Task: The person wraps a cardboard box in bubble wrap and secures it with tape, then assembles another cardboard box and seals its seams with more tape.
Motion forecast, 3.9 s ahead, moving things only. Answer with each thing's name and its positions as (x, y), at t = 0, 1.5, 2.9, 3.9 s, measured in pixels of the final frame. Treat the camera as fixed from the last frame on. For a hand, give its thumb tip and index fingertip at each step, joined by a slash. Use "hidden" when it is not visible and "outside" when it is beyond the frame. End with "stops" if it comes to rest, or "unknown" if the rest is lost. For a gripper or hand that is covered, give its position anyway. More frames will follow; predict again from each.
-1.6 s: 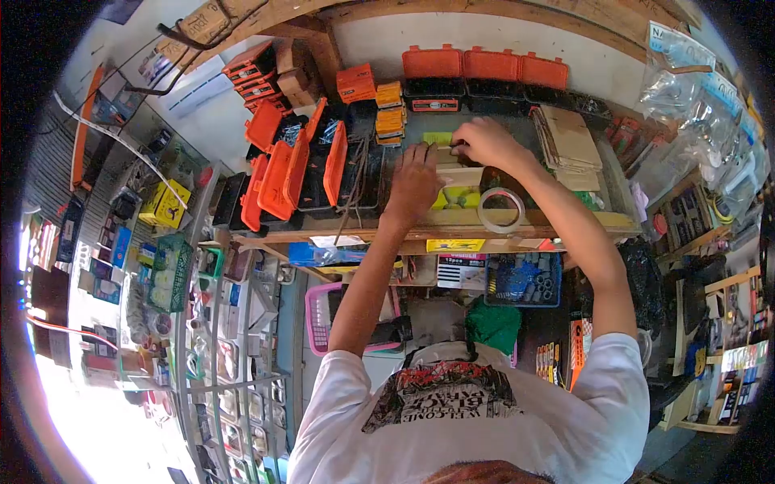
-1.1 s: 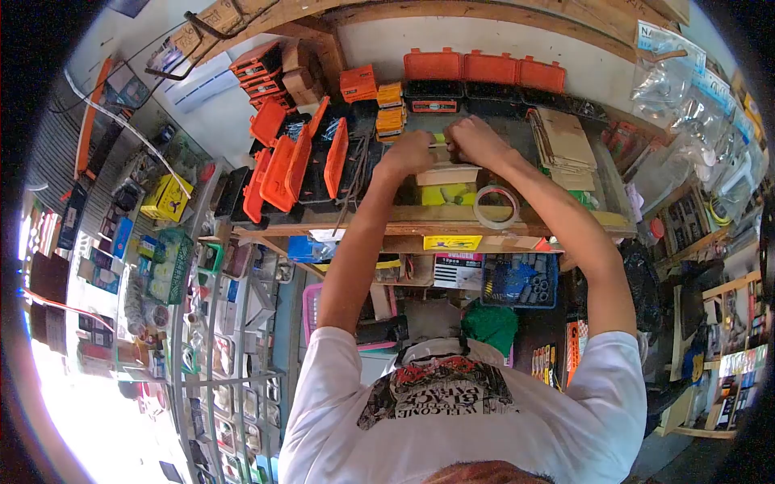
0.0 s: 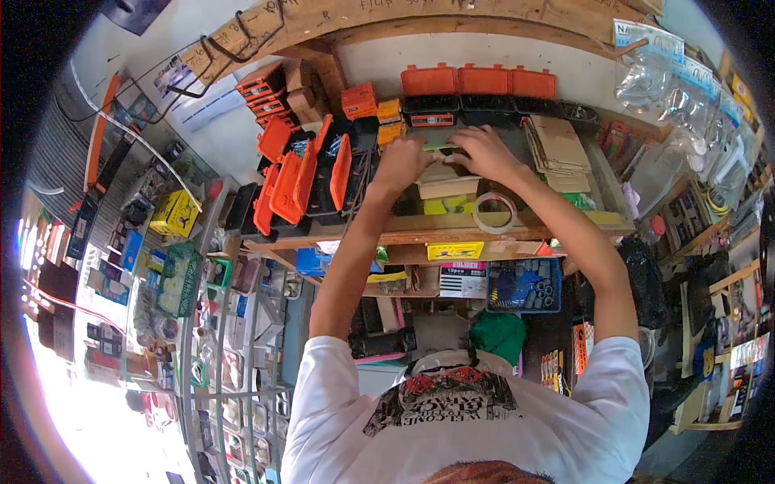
roll of tape: (494, 212) (494, 212) (495, 212) (432, 297)
left hand: (436, 158)/(424, 144) (438, 185)/(431, 174) (483, 234)/(479, 227) (420, 296)/(419, 286)
right hand: (452, 155)/(452, 142) (461, 182)/(461, 174) (501, 237)/(496, 226) (429, 309)/(438, 297)

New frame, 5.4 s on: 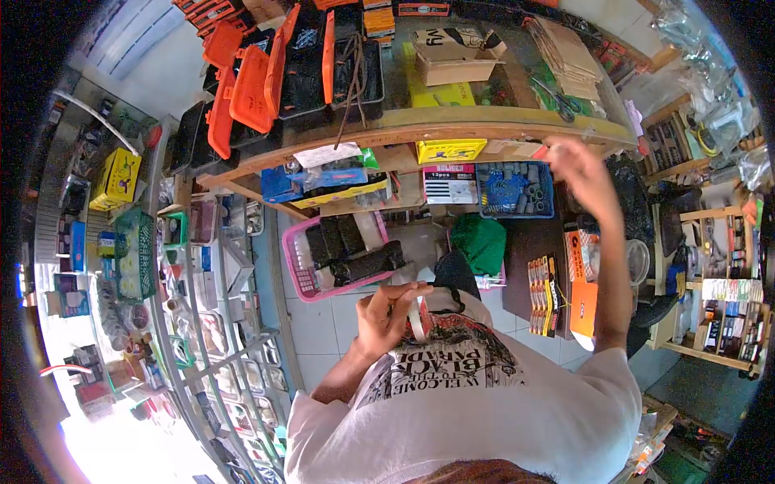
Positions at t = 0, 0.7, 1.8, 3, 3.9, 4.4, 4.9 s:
roll of tape: (419, 317) (422, 317) (415, 313) (416, 310) (416, 226) (485, 112) (494, 94)
black-handled scissors: (559, 100) (560, 95) (468, 277) (539, 97) (528, 92) stops
left hand: (409, 293)/(408, 287) (400, 277)/(423, 273) (396, 292)/(425, 268) (407, 287)/(383, 272) (444, 256)/(363, 208) (473, 169)/(437, 113) (459, 144)/(426, 102)
right hand: (552, 157)/(547, 142) (572, 104)/(567, 85) (493, 286)/(468, 274) (550, 115)/(547, 98) (435, 245)/(425, 235) (502, 135)/(498, 121) (502, 122)/(494, 109)

